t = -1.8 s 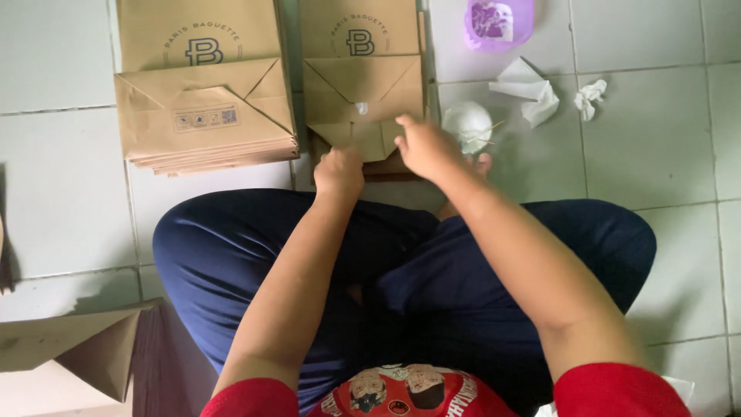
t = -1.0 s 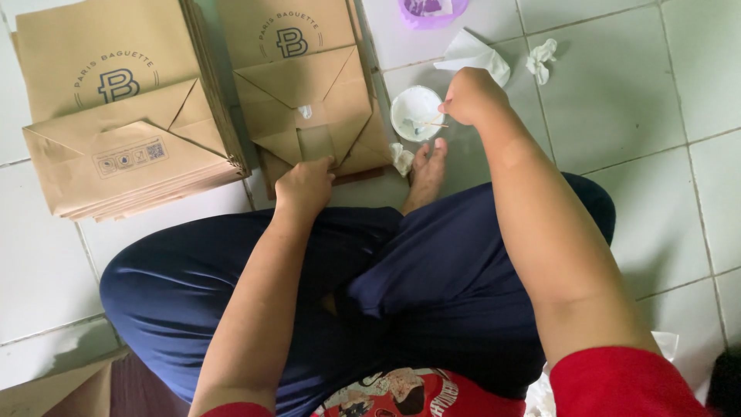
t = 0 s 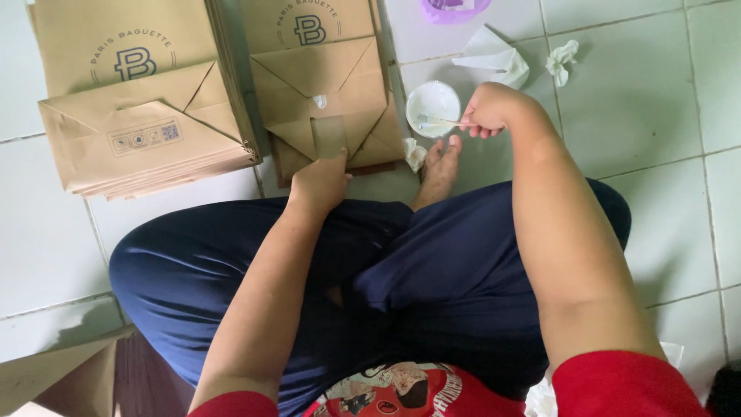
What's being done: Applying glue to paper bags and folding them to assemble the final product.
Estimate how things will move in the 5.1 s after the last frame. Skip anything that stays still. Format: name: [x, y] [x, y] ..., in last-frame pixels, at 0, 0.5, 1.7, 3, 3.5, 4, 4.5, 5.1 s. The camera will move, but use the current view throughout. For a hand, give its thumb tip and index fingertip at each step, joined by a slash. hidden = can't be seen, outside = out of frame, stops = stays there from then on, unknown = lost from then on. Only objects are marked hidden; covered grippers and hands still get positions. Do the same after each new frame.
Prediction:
wooden glue applicator stick: [446, 123] [410, 98] [274, 133] [285, 145] [291, 151] [298, 159] [292, 161] [259, 130]
left hand: [348, 176]/[343, 152] [345, 177]/[334, 149] [347, 189]/[349, 177] [353, 191]/[351, 175] [358, 194]/[357, 183] [358, 193]/[358, 185] [351, 195]/[355, 184] [358, 195]/[357, 186]
right hand: [464, 122]/[467, 128] [438, 98]/[437, 113] [316, 124]/[314, 133] [323, 131]/[324, 144] [326, 132]/[331, 148] [332, 145]/[336, 154] [323, 152]/[330, 156] [285, 111]/[293, 121]

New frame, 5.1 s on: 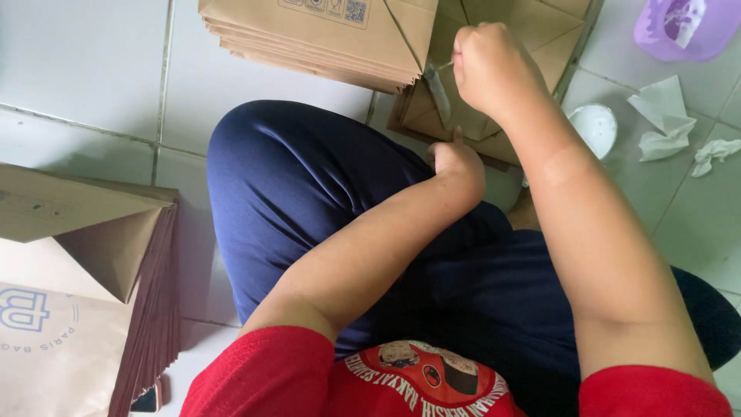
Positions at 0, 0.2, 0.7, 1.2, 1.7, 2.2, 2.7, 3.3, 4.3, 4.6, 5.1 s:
brown paper bag: [509, 32] [511, 35] [503, 36] [496, 43] [497, 46] [495, 46] [508, 37] [508, 38] [507, 46] stops
wooden glue applicator stick: [446, 66] [446, 68] [447, 74] [460, 98] [468, 117] [576, 101] [610, 138] [596, 137] [601, 151] [591, 153] [609, 152]
left hand: [460, 177]/[456, 165] [459, 176]/[457, 161] [462, 178]/[458, 163] [464, 177]/[460, 159] [461, 171]/[459, 157] [459, 178]/[458, 157] [484, 146]/[465, 154] [470, 152]/[452, 150] [458, 123]/[456, 125] [460, 120]/[459, 125] [463, 113]/[464, 119]
right hand: [466, 55]/[466, 72] [458, 55]/[461, 69] [477, 71]/[472, 90] [496, 91]/[489, 112] [505, 107]/[489, 124] [618, 100]/[604, 106] [635, 137]/[621, 148] [618, 140]/[613, 160] [619, 162]/[607, 165] [607, 160]/[599, 165] [637, 163]/[628, 179]

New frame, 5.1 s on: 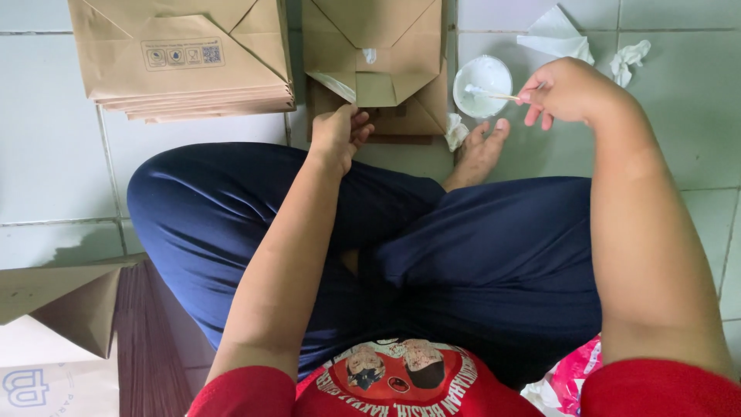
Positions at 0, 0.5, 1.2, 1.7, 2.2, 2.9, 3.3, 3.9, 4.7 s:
wooden glue applicator stick: [496, 95] [483, 99] [467, 87] [396, 96] [397, 96] [402, 95] [382, 93] [387, 100] [383, 92]
right hand: [522, 95]/[523, 112] [499, 100]/[497, 109] [494, 87]/[496, 99] [420, 88]/[418, 97] [421, 79]/[425, 93] [418, 79]/[426, 91] [404, 77]/[414, 82] [398, 80]/[412, 87] [405, 77]/[411, 76]

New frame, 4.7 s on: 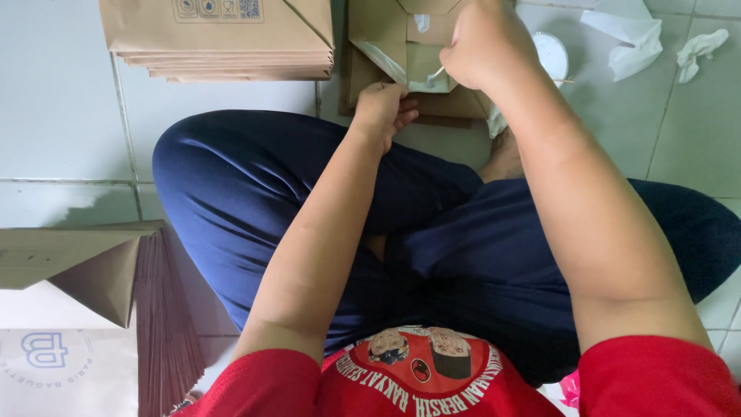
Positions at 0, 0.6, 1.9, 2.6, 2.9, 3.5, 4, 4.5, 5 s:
brown paper bag: [424, 17] [424, 18] outside outside outside [422, 11] stops
wooden glue applicator stick: [440, 72] [453, 74] [560, 56] [554, 74] [539, 71] [505, 59] [482, 69] [472, 73] [464, 85]
right hand: [465, 56]/[478, 57] [482, 59]/[499, 65] [590, 50]/[573, 64] [591, 50]/[604, 63] [562, 64]/[550, 78] [539, 49]/[535, 66] [522, 64]/[523, 74] [506, 63]/[499, 75] [500, 77]/[494, 89]

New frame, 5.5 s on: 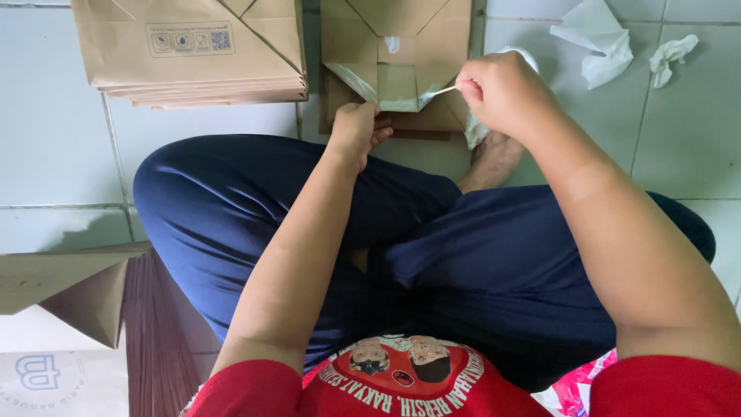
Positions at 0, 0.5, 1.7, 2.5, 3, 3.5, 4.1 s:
wooden glue applicator stick: [443, 90] [442, 99] [450, 94] [479, 62] [485, 58] [464, 77] [472, 71]
right hand: [481, 85]/[481, 98] [472, 90]/[470, 104] [478, 82]/[472, 93] [504, 58]/[499, 66] [513, 60]/[511, 70] [490, 71]/[483, 83] [498, 72]/[492, 85]

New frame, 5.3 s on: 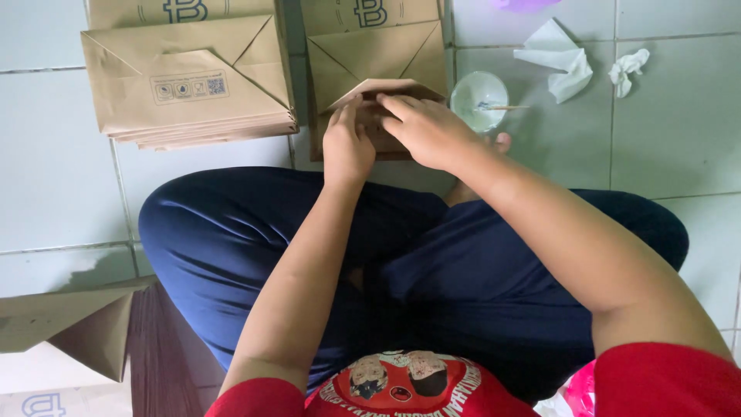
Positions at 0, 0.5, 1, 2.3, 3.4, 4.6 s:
small crumpled white tissue: hidden hidden hidden [326, 101] [358, 52] [415, 94]
left hand: [357, 125]/[358, 97] [355, 142]/[350, 107] [355, 142]/[349, 105] [344, 136]/[335, 114] [355, 136]/[337, 111] [377, 150]/[383, 113]
right hand: [400, 129]/[389, 123] [399, 104]/[362, 99] [460, 153]/[463, 160] [333, 102]/[344, 100] [362, 60]/[358, 64] [428, 97]/[427, 100]

